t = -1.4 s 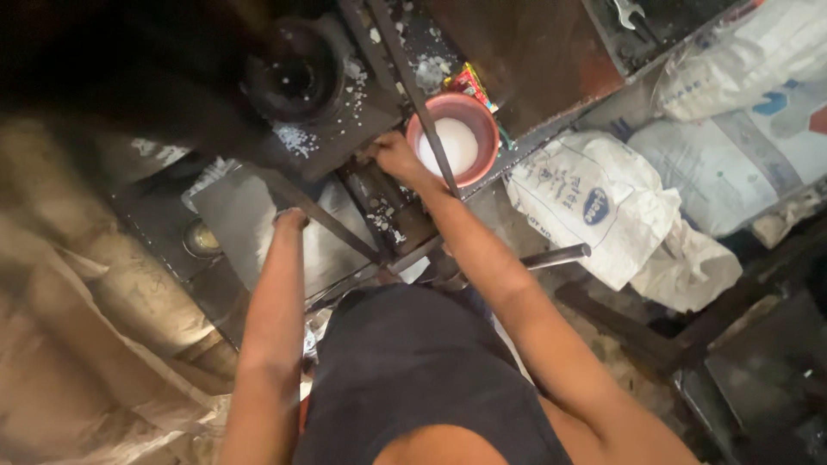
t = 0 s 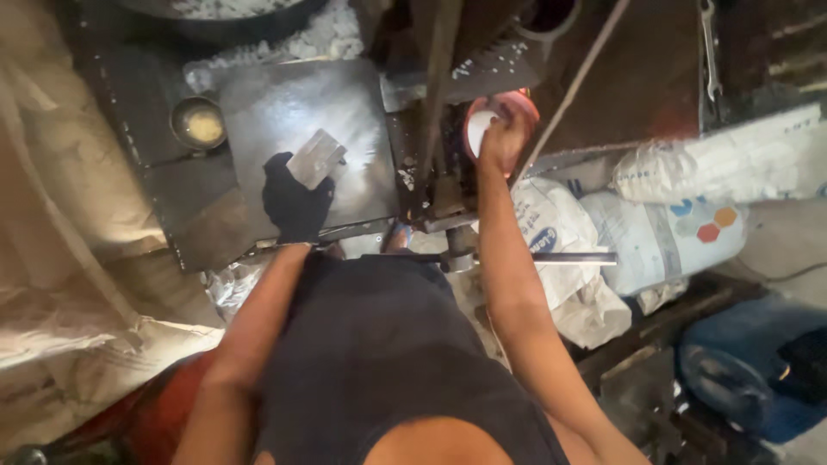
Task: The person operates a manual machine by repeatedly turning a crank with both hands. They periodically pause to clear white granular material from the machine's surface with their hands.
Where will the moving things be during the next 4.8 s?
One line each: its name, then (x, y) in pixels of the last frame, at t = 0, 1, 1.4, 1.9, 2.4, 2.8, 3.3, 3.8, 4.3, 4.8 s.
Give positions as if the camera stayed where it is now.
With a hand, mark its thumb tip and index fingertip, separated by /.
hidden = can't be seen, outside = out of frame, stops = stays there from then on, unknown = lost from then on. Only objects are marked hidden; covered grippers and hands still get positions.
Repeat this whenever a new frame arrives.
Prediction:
metal mold block with pins: (314, 158) (310, 163) (307, 166) (307, 166) (307, 166) (306, 177) (332, 183) (364, 174) (310, 173) (311, 171)
flat metal mold plate: (328, 168) (328, 183) (342, 198) hidden hidden hidden hidden hidden hidden hidden
left hand: (326, 175)/(290, 154) (289, 214)/(290, 207) (343, 226)/(321, 196) (388, 130)/(383, 112) (355, 127)/(346, 114) (326, 206)/(301, 145) (356, 181)/(340, 150) (369, 194)/(370, 151) (307, 175)/(289, 135) (288, 145)/(293, 140)
right hand: (508, 112)/(501, 106) (306, 199)/(343, 147) (333, 223)/(353, 172) (460, 184)/(462, 177) (455, 181)/(457, 175) (463, 176)/(466, 167) (463, 174)/(466, 175) (462, 176)/(466, 176) (395, 214)/(393, 206) (328, 178)/(325, 182)

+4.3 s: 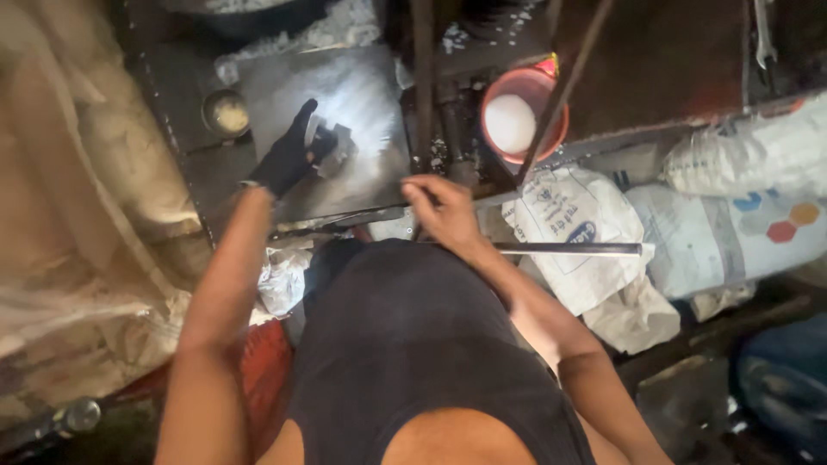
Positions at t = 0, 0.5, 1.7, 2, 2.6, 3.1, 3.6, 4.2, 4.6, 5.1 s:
metal mold block with pins: (332, 146) (333, 144) (314, 149) (310, 148) (335, 144) (335, 144) (314, 136) (358, 114) (409, 59) (419, 57)
flat metal mold plate: hidden hidden hidden hidden hidden (391, 138) (351, 150) (376, 122) hidden hidden
left hand: (328, 148)/(314, 109) (311, 117)/(317, 113) (337, 164)/(306, 142) (328, 169)/(304, 162) (419, 100)/(411, 75) (393, 155)/(380, 140) (298, 159)/(289, 139) (369, 143)/(347, 104) (420, 85)/(394, 40) (435, 81)/(422, 57)
right hand: (411, 188)/(410, 180) (351, 153)/(349, 158) (341, 132)/(316, 118) (332, 147)/(315, 127) (482, 160)/(486, 158) (444, 187)/(444, 178) (337, 154)/(363, 128) (474, 166)/(477, 160) (486, 152)/(491, 149) (480, 148)/(484, 156)

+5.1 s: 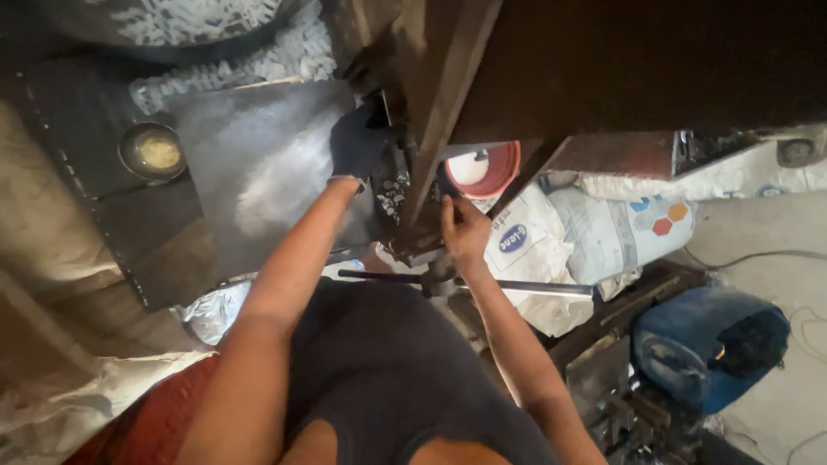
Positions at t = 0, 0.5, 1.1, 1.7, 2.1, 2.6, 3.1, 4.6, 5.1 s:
steel crank bar with central hub: (450, 282) (450, 282) (433, 268) (442, 282) (446, 278) (454, 281) stops
left hand: (398, 128)/(382, 100) (358, 156)/(359, 147) (324, 299)/(321, 278) (314, 311)/(302, 300) (353, 311)/(342, 306) (373, 260)/(369, 234) (418, 201)/(422, 198) (421, 205)/(427, 205) (424, 205)/(428, 206)
right hand: (447, 197)/(449, 202) (471, 239)/(473, 233) (433, 265)/(430, 261) (603, 227)/(587, 222) (564, 199)/(562, 217) (566, 207)/(563, 210) outside outside outside/(823, 47)

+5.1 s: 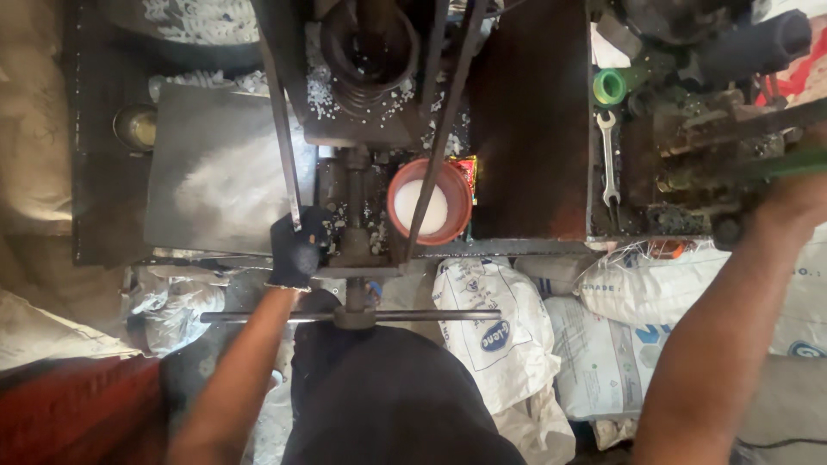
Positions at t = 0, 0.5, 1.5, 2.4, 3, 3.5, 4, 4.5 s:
steel crank bar with central hub: (353, 316) (353, 316) (361, 313) (364, 315) (381, 320) stops
left hand: (317, 210)/(326, 216) (314, 210)/(322, 212) (267, 324)/(255, 317) (265, 305)/(264, 295) (202, 285)/(214, 285) (311, 183)/(308, 167) (333, 166)/(326, 143) (248, 191)/(216, 163)
right hand: (798, 135)/(781, 148) (795, 140)/(791, 167) (585, 286)/(594, 281) (483, 319)/(459, 337) (219, 303)/(229, 299) (384, 168)/(385, 169) (387, 160)/(382, 160) (376, 155)/(382, 158)

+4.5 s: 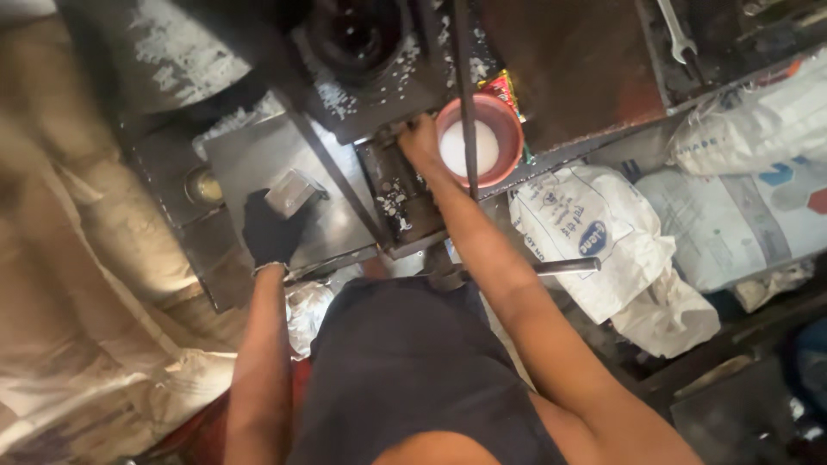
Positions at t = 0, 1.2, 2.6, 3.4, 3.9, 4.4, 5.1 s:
metal mold block with pins: (293, 192) (278, 204) (279, 206) (273, 212) (293, 211) (312, 209) (285, 202)
left hand: (305, 204)/(269, 191) (271, 220)/(260, 216) (347, 153)/(339, 139) (289, 242)/(260, 187) (276, 190)/(292, 186) (312, 228)/(301, 183) (258, 206)/(255, 176)
right hand: (400, 122)/(406, 122) (374, 230)/(373, 224) (412, 193)/(419, 196) (403, 191)/(406, 187) (399, 189)/(413, 207) (393, 192)/(410, 209) (330, 236)/(332, 232)

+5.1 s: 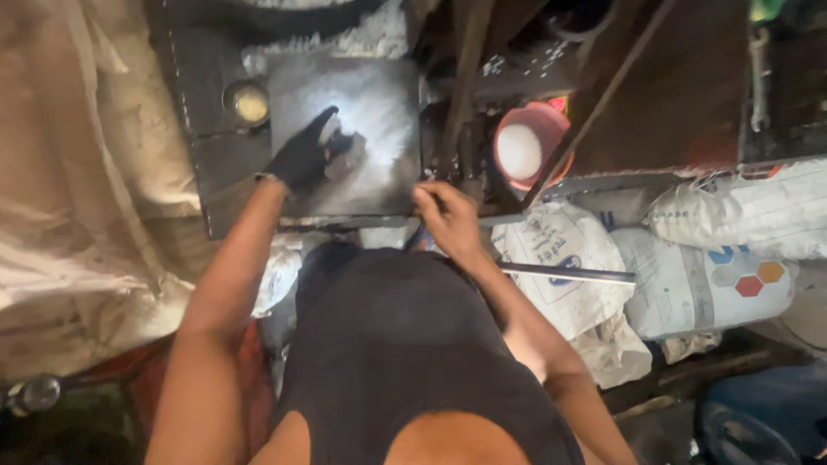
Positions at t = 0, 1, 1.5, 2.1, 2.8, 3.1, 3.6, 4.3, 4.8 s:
metal mold block with pins: (340, 147) (337, 149) (348, 152) (338, 154) (323, 154) (323, 154) (323, 154) (351, 147) (422, 95)
flat metal mold plate: hidden hidden hidden hidden hidden hidden (356, 179) (350, 156) (424, 105)
white molded plastic piece: hidden (362, 173) (347, 60) hidden hidden hidden hidden hidden hidden
left hand: (332, 143)/(335, 111) (307, 132)/(310, 126) (343, 196)/(308, 150) (333, 174)/(314, 158) (429, 114)/(423, 95) (429, 122)/(422, 108) (339, 200)/(327, 180) (350, 175)/(321, 147) (415, 124)/(404, 84)
right hand: (421, 192)/(419, 188) (379, 182)/(373, 184) (360, 61)/(354, 40) (343, 144)/(326, 130) (491, 176)/(496, 170) (489, 177)/(493, 171) (367, 195)/(385, 161) (389, 199)/(387, 189) (489, 180)/(493, 178)

